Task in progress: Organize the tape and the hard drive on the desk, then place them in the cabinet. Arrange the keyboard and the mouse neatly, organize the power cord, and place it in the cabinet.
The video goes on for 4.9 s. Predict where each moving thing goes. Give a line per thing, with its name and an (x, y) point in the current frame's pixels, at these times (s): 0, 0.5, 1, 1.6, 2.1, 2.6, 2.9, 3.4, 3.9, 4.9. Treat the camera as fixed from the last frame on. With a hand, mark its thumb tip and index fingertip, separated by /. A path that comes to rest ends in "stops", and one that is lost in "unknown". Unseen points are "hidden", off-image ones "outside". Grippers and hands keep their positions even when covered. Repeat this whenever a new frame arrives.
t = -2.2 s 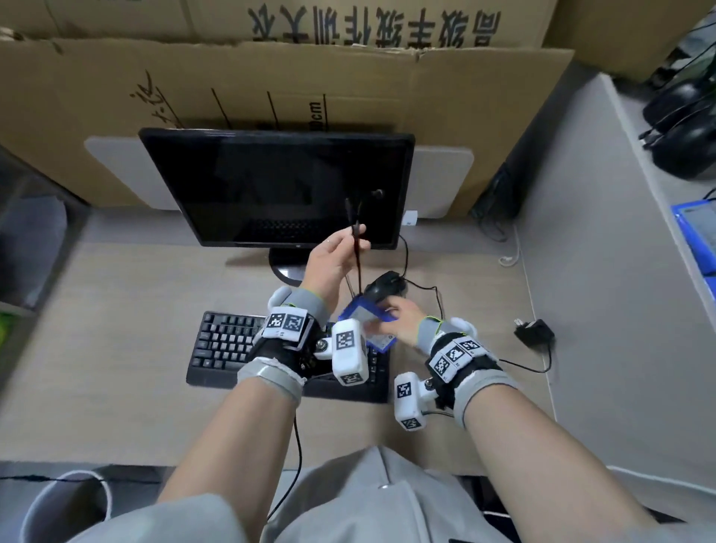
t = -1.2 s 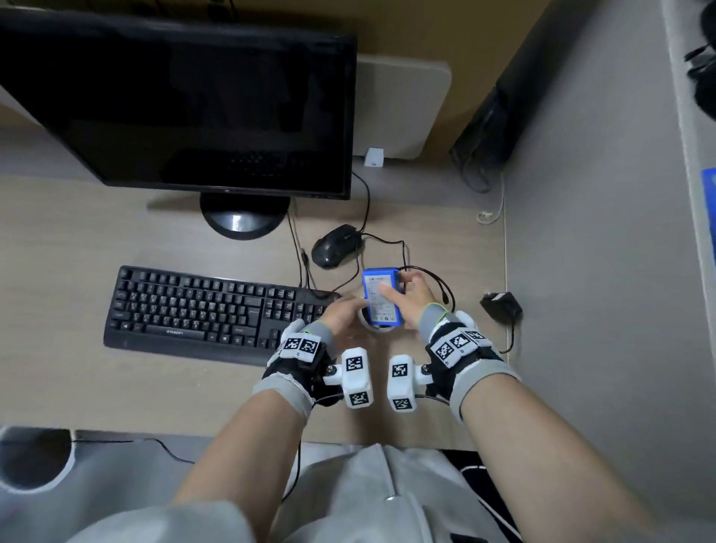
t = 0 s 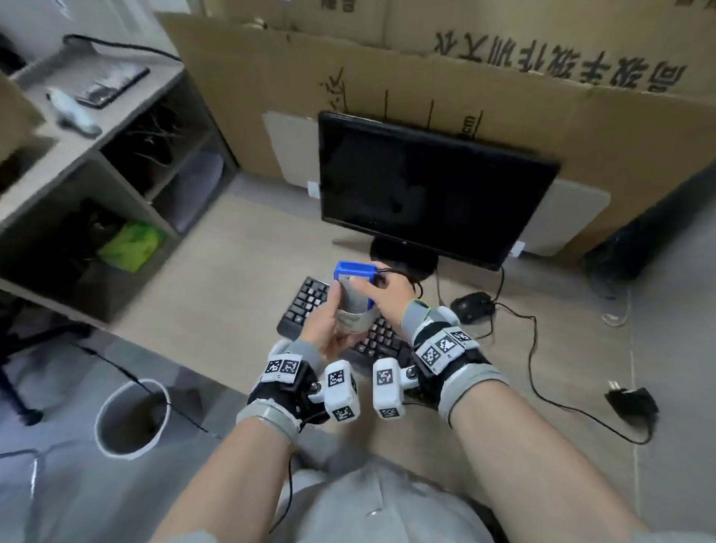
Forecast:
blue hard drive with cable: (355, 284) (148, 295) (101, 290) (109, 272) (105, 283) (98, 281) (105, 280) (95, 282) (84, 284) (84, 284)
roll of clear tape: (355, 318) (158, 319) (100, 301) (110, 284) (111, 289) (102, 291) stops
black keyboard: (352, 330) (352, 330) (352, 330) (352, 330) (352, 330) (352, 330) (352, 330) (352, 330) (352, 330) (369, 335)
left hand: (340, 282)/(362, 301) (138, 284)/(175, 293) (72, 274)/(110, 285) (100, 266)/(124, 271) (93, 283)/(104, 296) (100, 285)/(104, 293) (105, 278)/(111, 289) (102, 284)/(106, 286) (114, 271)/(118, 270) (297, 309)/(290, 303)
right hand: (353, 284)/(356, 275) (134, 278)/(135, 288) (161, 267)/(154, 257) (86, 269)/(109, 277) (109, 277)/(118, 279) (98, 268)/(112, 265) (124, 262)/(138, 268) (93, 255)/(99, 259) (128, 247)/(121, 244) (383, 335)/(389, 330)

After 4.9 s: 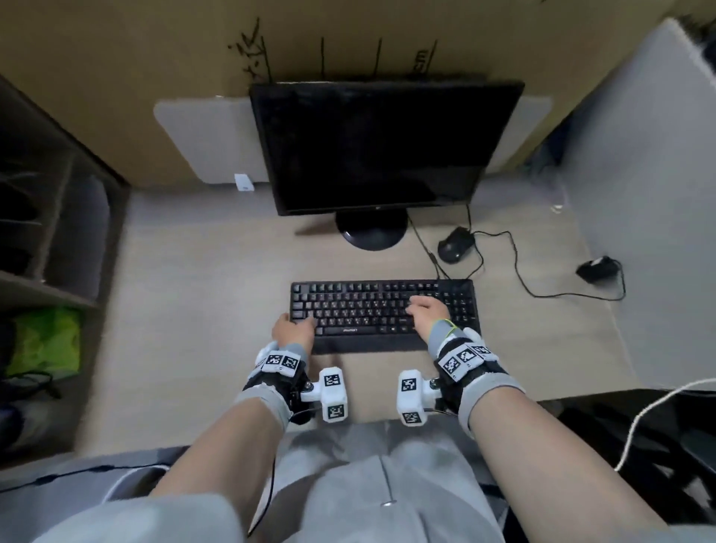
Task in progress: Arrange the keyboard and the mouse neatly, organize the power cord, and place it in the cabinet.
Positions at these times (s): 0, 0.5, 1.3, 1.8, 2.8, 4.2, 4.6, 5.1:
black keyboard: (383, 313) (380, 322) (383, 348) (385, 352) (387, 347) stops
black wired mouse: (455, 244) (455, 244) (455, 244) (455, 244) (455, 244) (510, 303) (515, 332) (505, 340)
left hand: (311, 325)/(295, 321) (339, 323)/(303, 334) (329, 362)/(297, 364) (329, 370)/(290, 377) (354, 323)/(343, 317) (435, 295)/(421, 292) (436, 316)/(422, 313) (480, 290)/(463, 286)
right hand: (407, 310)/(407, 301) (455, 307)/(482, 305) (455, 350)/(488, 343) (453, 347)/(488, 339) (464, 318)/(490, 312) (509, 312)/(525, 298) (511, 346)/(536, 330) (565, 291)/(598, 285)

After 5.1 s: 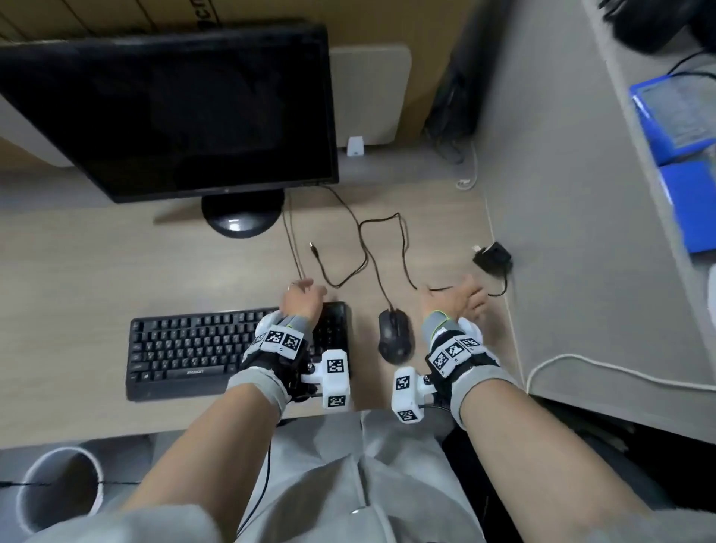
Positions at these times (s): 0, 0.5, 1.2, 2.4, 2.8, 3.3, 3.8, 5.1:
black power adapter with cord: (492, 259) (436, 236) (195, 194) (268, 178) (203, 147) (218, 169) (233, 177) (280, 223)
left hand: (323, 289)/(314, 283) (379, 244)/(378, 256) (209, 210)/(220, 217) (218, 159)/(269, 214) (122, 94)/(227, 149) (162, 98)/(229, 154) (184, 119)/(244, 206) (238, 175)/(232, 234)
right hand: (422, 289)/(465, 282) (431, 227)/(416, 238) (284, 272)/(290, 295) (256, 156)/(267, 191) (258, 247)/(253, 268) (232, 222)/(216, 244) (228, 184)/(233, 210) (243, 215)/(242, 203)

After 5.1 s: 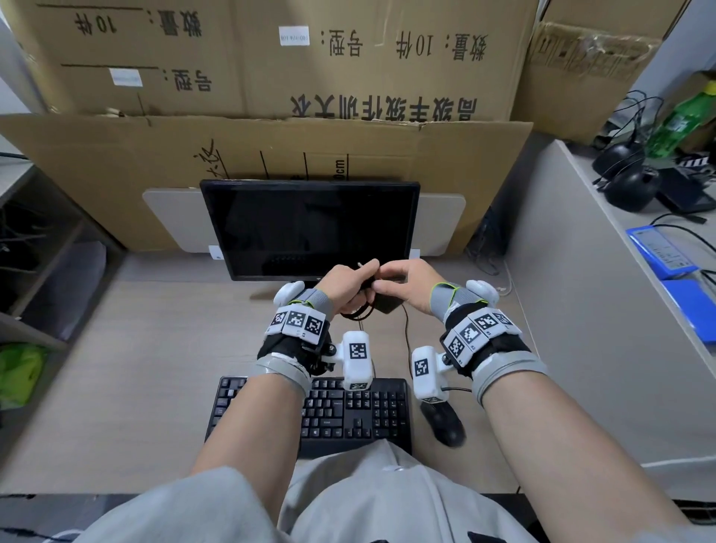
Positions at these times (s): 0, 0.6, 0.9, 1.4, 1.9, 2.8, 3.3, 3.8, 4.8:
black power adapter with cord: (384, 298) (375, 314) (390, 293) (383, 290) (373, 294) (390, 290) (384, 287) (384, 295) (401, 270)
left hand: (378, 259)/(369, 297) (350, 261)/(356, 248) (362, 246)/(363, 245) (362, 249)/(372, 254) (365, 244)/(371, 259) (375, 249)/(383, 245) (392, 254)/(374, 244) (396, 247)/(402, 265) (419, 261)/(417, 269)
right hand: (375, 285)/(372, 278) (365, 287)/(370, 297) (384, 260)/(383, 273) (385, 254)/(376, 259) (383, 258)/(376, 255) (395, 241)/(391, 231) (368, 240)/(369, 232) (397, 236)/(391, 231) (421, 254)/(421, 268)

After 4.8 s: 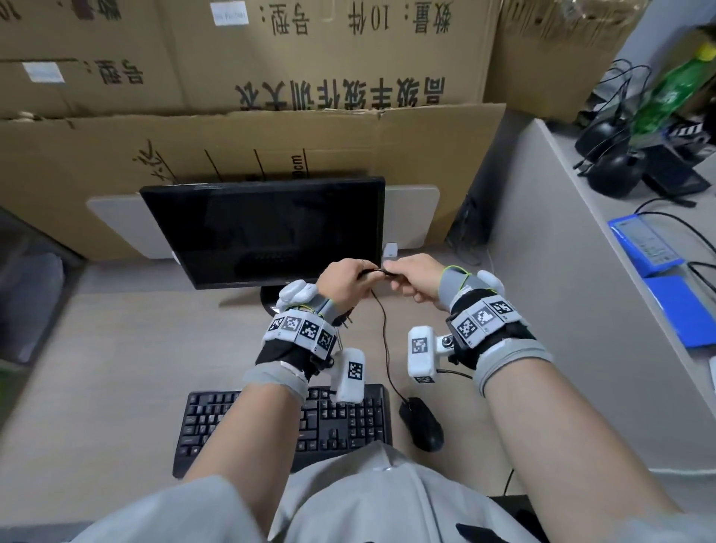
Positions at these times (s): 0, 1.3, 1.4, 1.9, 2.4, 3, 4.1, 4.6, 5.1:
black power adapter with cord: (364, 280) (410, 298) (415, 293) (415, 294) (404, 300) (391, 315) (364, 325) stops
white cable tie: (487, 281) (487, 281) (487, 281) (491, 279) (436, 256) (373, 262) (386, 267) stops
left hand: (382, 270)/(381, 277) (425, 259)/(432, 272) (430, 255)/(437, 266) (427, 261)/(432, 272) (410, 264)/(418, 272) (392, 278)/(400, 284) (375, 278)/(384, 272) (374, 276)/(380, 269) (375, 274)/(381, 264)
right hand: (385, 261)/(385, 275) (444, 246)/(434, 261) (460, 252)/(448, 269) (470, 293)/(479, 283) (450, 265)/(454, 256) (412, 291)/(416, 281) (393, 250)/(391, 244) stops

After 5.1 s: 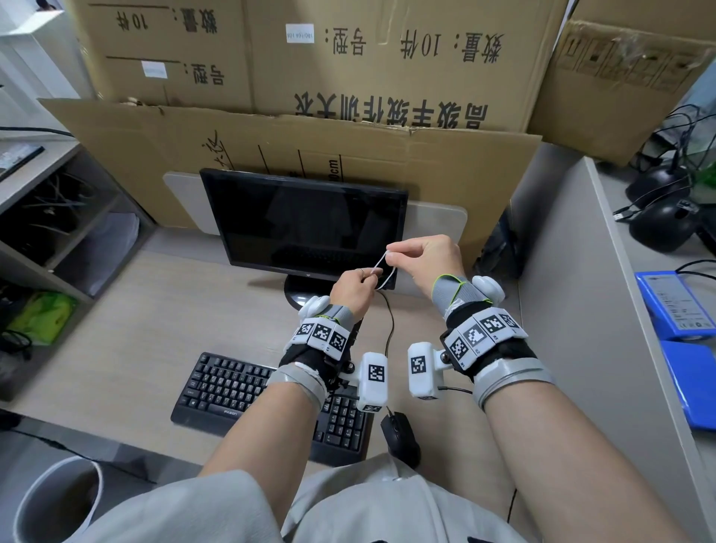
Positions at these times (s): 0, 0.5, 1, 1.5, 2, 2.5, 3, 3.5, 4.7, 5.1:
black power adapter with cord: (355, 327) (356, 327) (359, 326) (357, 325) (357, 338) (336, 362) (262, 373) (100, 400) (50, 330) (26, 267)
white cable tie: (384, 268) (386, 266) (392, 259) (388, 263) (387, 263) (369, 263) (247, 276) outside (36, 274) outside
left hand: (373, 277)/(384, 270) (376, 275)/(386, 267) (386, 270)/(395, 275) (380, 269)/(382, 284) (380, 282)/(387, 294) (354, 303)/(356, 316) (259, 300)/(269, 330) (92, 337)/(111, 345) (34, 309)/(30, 314) (11, 257)/(18, 261)
right hand: (388, 254)/(388, 249) (390, 248)/(389, 244) (390, 262)/(390, 258) (391, 247)/(392, 250) (388, 249)/(387, 244) (362, 274)/(356, 294) (251, 289)/(251, 309) (45, 342)/(49, 359) (71, 279)/(60, 295) (46, 261)/(69, 274)

